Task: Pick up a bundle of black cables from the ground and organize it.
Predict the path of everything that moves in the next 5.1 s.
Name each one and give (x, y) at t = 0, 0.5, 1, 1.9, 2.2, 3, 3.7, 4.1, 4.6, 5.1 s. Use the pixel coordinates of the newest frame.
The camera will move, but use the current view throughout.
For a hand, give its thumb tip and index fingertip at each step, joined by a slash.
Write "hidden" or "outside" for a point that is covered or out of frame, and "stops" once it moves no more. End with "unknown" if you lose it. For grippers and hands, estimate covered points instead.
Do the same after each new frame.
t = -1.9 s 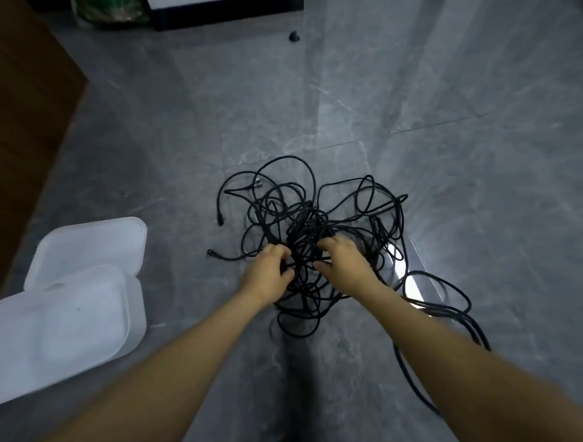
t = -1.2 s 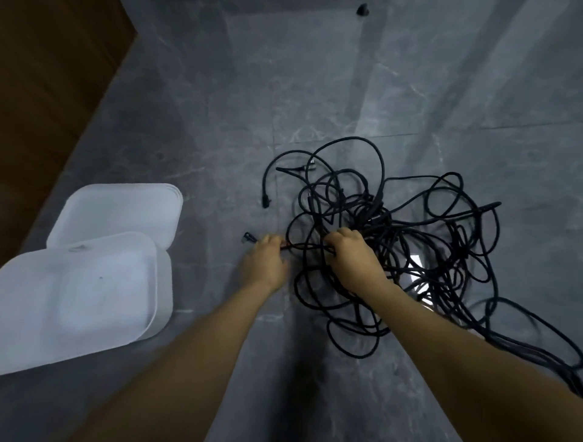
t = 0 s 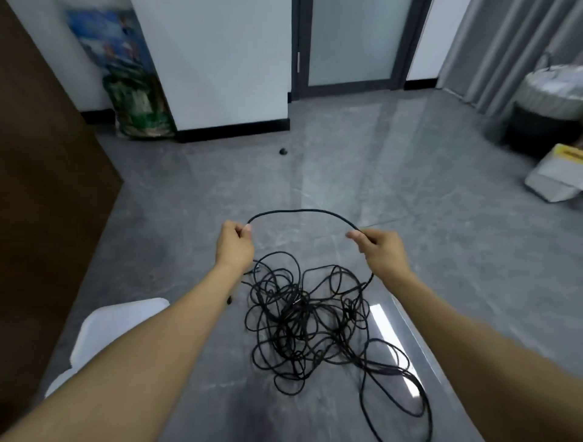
black USB cable: (305, 211) outside hidden hidden hidden hidden hidden hidden hidden hidden
left hand: (246, 223)/(244, 234) outside unknown
right hand: (351, 230)/(348, 242) outside unknown

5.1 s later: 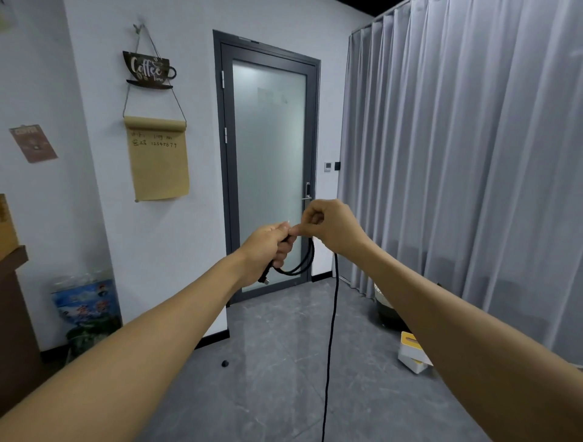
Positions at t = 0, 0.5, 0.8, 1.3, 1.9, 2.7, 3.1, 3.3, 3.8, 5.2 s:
black USB cable: (308, 258) (256, 251) (231, 239) (258, 240) (277, 265) (215, 247) (268, 219) (278, 234) (274, 262) (212, 261)
left hand: (289, 220)/(291, 240) (231, 225)/(232, 240) (205, 219)/(210, 231) (247, 223)/(254, 236) (274, 242)/(271, 261) (203, 224)/(204, 237) (250, 220)/(251, 233) (262, 226)/(269, 242) (262, 233)/(263, 249) (184, 234)/(188, 252)
right hand: (286, 230)/(304, 229) (326, 245)/(332, 255) (326, 244)/(325, 248) (271, 240)/(274, 248) (276, 246)/(288, 252) (330, 249)/(330, 254) (294, 250)/(298, 256) (278, 255)/(282, 258) (273, 241)/(280, 227) (320, 265)/(324, 275)

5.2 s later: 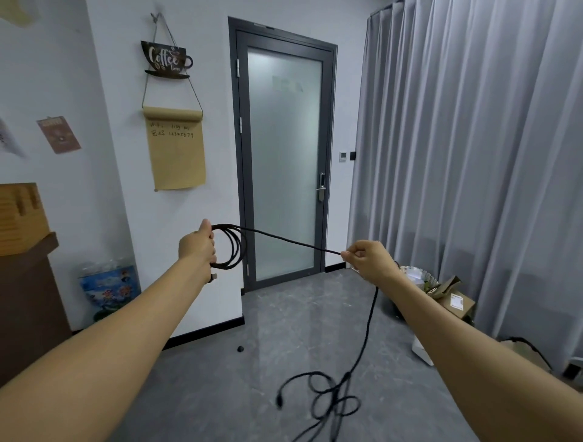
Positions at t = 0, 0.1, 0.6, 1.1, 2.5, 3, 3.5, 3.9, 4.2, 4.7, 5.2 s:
black USB cable: (235, 246) (230, 244) (261, 245) (294, 267) (271, 240) (293, 275) (275, 271) (269, 265) (255, 267) (241, 270) (239, 275)
left hand: (208, 220)/(213, 237) (201, 220)/(209, 238) (240, 219)/(251, 235) (281, 229)/(282, 251) (251, 213)/(254, 236) (289, 237)/(291, 261) (277, 244)/(261, 257) (262, 236)/(250, 253) (249, 237)/(240, 257) (233, 240)/(228, 258) (229, 245)/(222, 266)
right hand: (341, 252)/(346, 262) (332, 253)/(333, 259) (289, 261)/(288, 263) (281, 238)/(299, 244) (296, 256)/(298, 261) (284, 250)/(290, 259) (324, 297)/(327, 297) (313, 296)/(344, 309) (328, 278)/(357, 295) (360, 300)/(366, 309) (347, 270)/(347, 282)

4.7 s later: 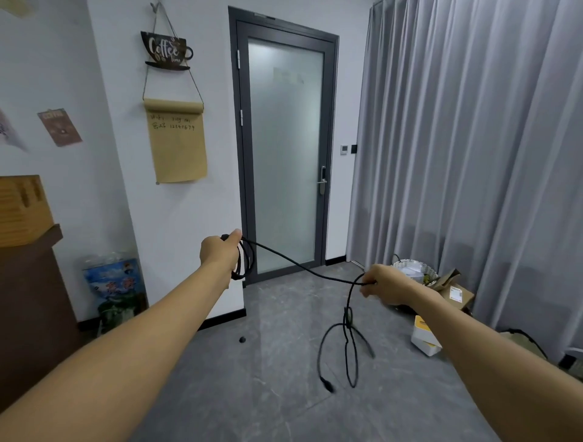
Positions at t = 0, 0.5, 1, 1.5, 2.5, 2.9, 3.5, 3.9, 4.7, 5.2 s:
black USB cable: (245, 259) (243, 263) (252, 258) (287, 269) (278, 261) (282, 266) (298, 286) (301, 290) (320, 283) (323, 282)
left hand: (237, 229)/(232, 247) (233, 234)/(227, 254) (243, 228)/(238, 249) (274, 233)/(283, 254) (268, 233)/(263, 249) (272, 237)/(266, 254) (297, 253)/(286, 269) (297, 259)/(291, 277) (286, 271)/(293, 276) (316, 242)/(312, 255)
right hand: (361, 288)/(366, 297) (348, 259)/(348, 271) (308, 272)/(304, 283) (277, 247)/(277, 252) (338, 255)/(345, 263) (346, 308)/(352, 310) (309, 238)/(306, 248) (291, 247)/(281, 251) (319, 254)/(325, 267) (319, 246)/(323, 260)

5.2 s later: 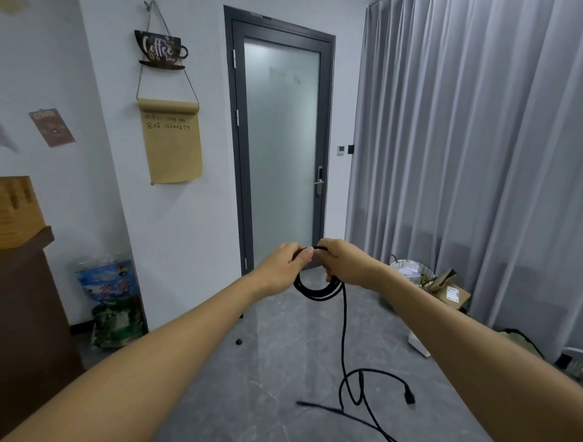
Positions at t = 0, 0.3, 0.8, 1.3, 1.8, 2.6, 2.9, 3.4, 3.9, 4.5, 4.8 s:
black USB cable: (318, 286) (313, 275) (304, 267) (253, 247) (253, 250) (274, 284) (259, 275) (252, 259) (286, 273) (249, 272) (226, 262)
left hand: (311, 245)/(307, 258) (304, 242)/(311, 256) (286, 222)/(296, 249) (228, 219)/(234, 234) (245, 222)/(246, 241) (285, 265)/(272, 278) (261, 250)/(249, 262) (245, 236)/(245, 254) (276, 244)/(281, 268) (234, 243)/(237, 257) (214, 237)/(216, 249)
right hand: (314, 249)/(318, 263) (311, 240)/(316, 255) (302, 235)/(305, 251) (320, 259)/(319, 274) (290, 268)/(289, 278) (306, 261)/(316, 271) (342, 260)/(349, 271) (320, 272)/(321, 277) (290, 242)/(287, 250) (330, 260)/(333, 273) (340, 266)/(343, 274)

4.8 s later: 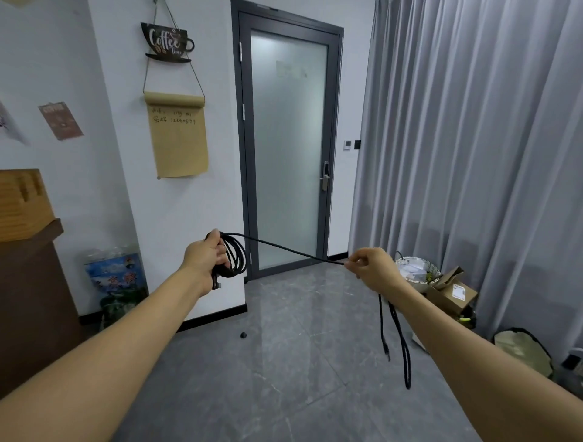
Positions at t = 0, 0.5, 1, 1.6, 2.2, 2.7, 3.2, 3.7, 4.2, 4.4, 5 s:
black USB cable: (231, 255) (278, 258) (288, 283) (250, 270) (230, 263) (227, 263) (235, 248) (276, 241) (289, 253) (269, 247) (244, 243)
left hand: (219, 230)/(221, 242) (279, 244)/(282, 261) (298, 260)/(292, 275) (251, 245)/(240, 260) (227, 238)/(223, 254) (221, 236)/(218, 252) (227, 225)/(224, 240) (269, 216)/(263, 229) (289, 224)/(276, 237) (264, 220)/(254, 232) (237, 220)/(235, 238)
right hand: (346, 262)/(348, 269) (282, 256)/(289, 266) (295, 261)/(298, 267) (331, 268)/(336, 276) (364, 308)/(359, 310) (385, 236)/(371, 263) (401, 287)/(401, 294) (354, 298)/(349, 292) (302, 275)/(291, 259) (305, 268)/(302, 277) (299, 268)/(294, 275)

